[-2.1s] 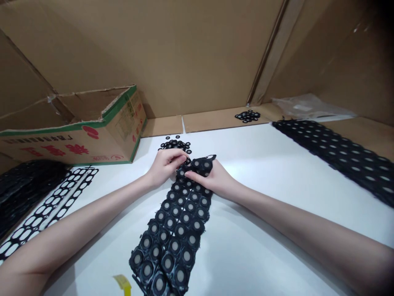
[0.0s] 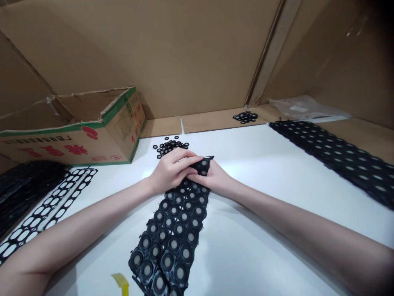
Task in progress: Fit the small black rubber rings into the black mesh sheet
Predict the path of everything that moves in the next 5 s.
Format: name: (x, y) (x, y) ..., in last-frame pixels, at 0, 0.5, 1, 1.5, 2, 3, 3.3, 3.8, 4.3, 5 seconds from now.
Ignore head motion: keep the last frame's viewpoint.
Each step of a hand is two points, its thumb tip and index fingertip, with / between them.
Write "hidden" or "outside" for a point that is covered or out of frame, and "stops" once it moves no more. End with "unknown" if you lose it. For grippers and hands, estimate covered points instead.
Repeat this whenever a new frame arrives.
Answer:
black rubber mesh sheet: (175, 224) (176, 224) (177, 224) (177, 223) (177, 223) (179, 218) stops
left hand: (197, 170)/(205, 161) (198, 165)/(198, 167) (197, 166)/(200, 164) (196, 164)/(198, 167) (178, 134)/(178, 143) (189, 168)/(190, 159) (187, 164)/(187, 163) (184, 163)/(187, 165) (189, 167)/(188, 161) (189, 163)/(192, 162)
right hand: (186, 174)/(185, 170) (189, 173)/(188, 179) (186, 170)/(184, 175) (186, 172)/(185, 177) (184, 173)/(180, 178) (185, 168)/(192, 171) (185, 172)/(190, 171) (186, 169)/(189, 169) (188, 168)/(192, 170) (187, 168)/(188, 171)

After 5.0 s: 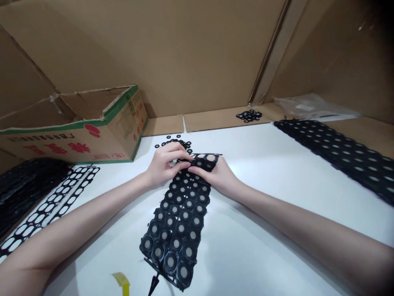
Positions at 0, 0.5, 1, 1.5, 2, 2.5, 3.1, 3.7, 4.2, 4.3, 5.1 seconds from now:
black rubber mesh sheet: (180, 215) (181, 213) (180, 215) (181, 215) (181, 214) (180, 215) (183, 213) (183, 214) (183, 213) (183, 213) (185, 208)
small black rubber ring: hidden hidden hidden hidden hidden hidden hidden hidden (180, 138) (167, 128) hidden
left hand: (191, 162)/(194, 161) (180, 144)/(178, 143) (177, 148)/(182, 144) (185, 154)/(185, 159) (172, 144)/(175, 139) (192, 158)/(200, 156) (189, 151)/(196, 156) (194, 156)/(200, 162) (177, 132)/(180, 137) (167, 127)/(170, 130) (189, 163)/(190, 158)
right hand: (189, 167)/(190, 170) (187, 170)/(191, 170) (189, 165)/(188, 164) (188, 167)/(193, 172) (188, 170)/(188, 163) (188, 169)/(190, 169) (189, 166)/(189, 172) (190, 169)/(194, 180) (188, 166)/(193, 177) (189, 166)/(190, 176) (188, 165)/(193, 167)

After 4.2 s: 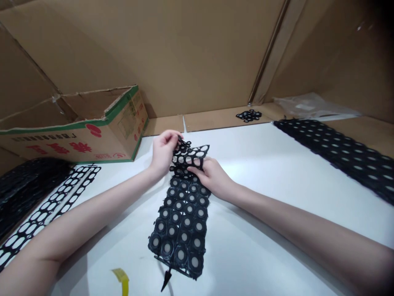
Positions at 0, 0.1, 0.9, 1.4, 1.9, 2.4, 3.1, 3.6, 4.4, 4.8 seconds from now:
black rubber mesh sheet: (183, 211) (184, 212) (185, 207) (186, 202) stops
small black rubber ring: (180, 137) (168, 128) hidden hidden hidden hidden hidden hidden hidden hidden
left hand: (177, 132)/(180, 137) (167, 127)/(170, 129) (189, 162)/(190, 157) (183, 161)/(188, 160) (191, 164)/(191, 162) (174, 137)/(173, 142) (183, 155)/(187, 152) (182, 152)/(184, 158) (178, 143)/(184, 139) (194, 159)/(201, 160)
right hand: (188, 165)/(193, 176) (189, 166)/(190, 175) (188, 164)/(193, 166) (186, 167)/(191, 165) (189, 167)/(193, 170) (188, 167)/(191, 167) (190, 164)/(190, 162) (189, 165)/(193, 171) (189, 166)/(190, 163) (190, 165)/(189, 168)

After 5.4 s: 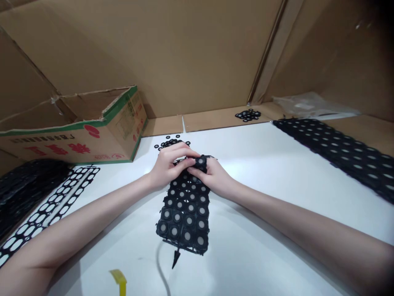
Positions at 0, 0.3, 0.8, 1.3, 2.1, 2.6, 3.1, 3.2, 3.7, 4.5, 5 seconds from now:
left hand: (195, 159)/(201, 159) (200, 163)/(200, 164) (184, 141)/(183, 147) (169, 144)/(173, 144) (185, 160)/(192, 157) (189, 160)/(189, 167) (183, 150)/(186, 158) (185, 156)/(187, 159) (185, 158)/(190, 160) (173, 140)/(175, 145) (174, 142)/(180, 141)
right hand: (188, 168)/(192, 175) (191, 169)/(197, 178) (187, 169)/(190, 179) (191, 160)/(192, 166) (185, 170)/(187, 163) (189, 171)/(192, 170) (188, 171)/(187, 165) (189, 169)/(188, 161) (189, 170)/(188, 167) (187, 172)/(187, 165) (186, 170)/(186, 158)

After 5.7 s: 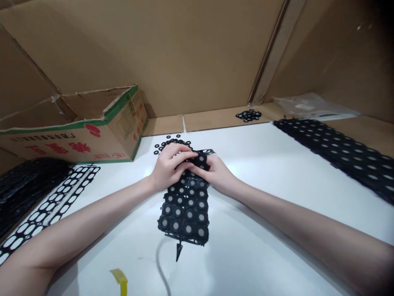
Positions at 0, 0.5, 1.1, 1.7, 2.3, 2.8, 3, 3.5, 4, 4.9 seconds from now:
black rubber mesh sheet: (187, 196) (189, 196) (189, 196) (189, 196) (193, 189) (193, 190) (193, 191) stops
left hand: (191, 161)/(197, 155) (187, 154)/(194, 159) (194, 158)/(200, 163) (164, 130)/(168, 134) (180, 155)/(186, 143) (187, 162)/(192, 157) (188, 161)/(193, 155) (184, 153)/(188, 159) (188, 160)/(192, 157) (187, 158)/(192, 159)
right hand: (188, 165)/(192, 173) (188, 168)/(190, 176) (188, 168)/(207, 177) (188, 168)/(189, 176) (193, 157)/(196, 165) (187, 171)/(191, 166) (186, 169)/(196, 170) (187, 169)/(187, 161) stops

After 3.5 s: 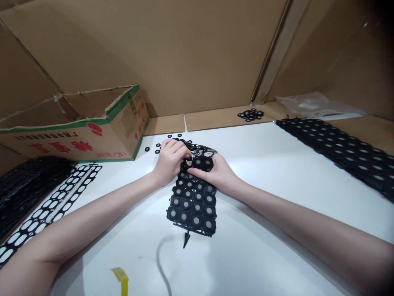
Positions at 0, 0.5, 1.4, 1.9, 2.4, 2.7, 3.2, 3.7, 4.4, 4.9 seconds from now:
left hand: (186, 152)/(189, 159) (190, 160)/(194, 157) (188, 158)/(193, 158) (189, 160)/(195, 156) (185, 153)/(194, 155) (186, 156)/(193, 157) (190, 160)/(193, 159) (178, 142)/(180, 146) (195, 163)/(203, 158) (191, 158)/(200, 154)
right hand: (189, 168)/(189, 161) (190, 167)/(190, 161) (190, 168)/(189, 161) (191, 167)/(190, 157) (190, 166)/(189, 156) (190, 168)/(189, 157) (190, 167)/(189, 160) (189, 169)/(188, 162) (190, 169)/(195, 168) (190, 167)/(192, 169)

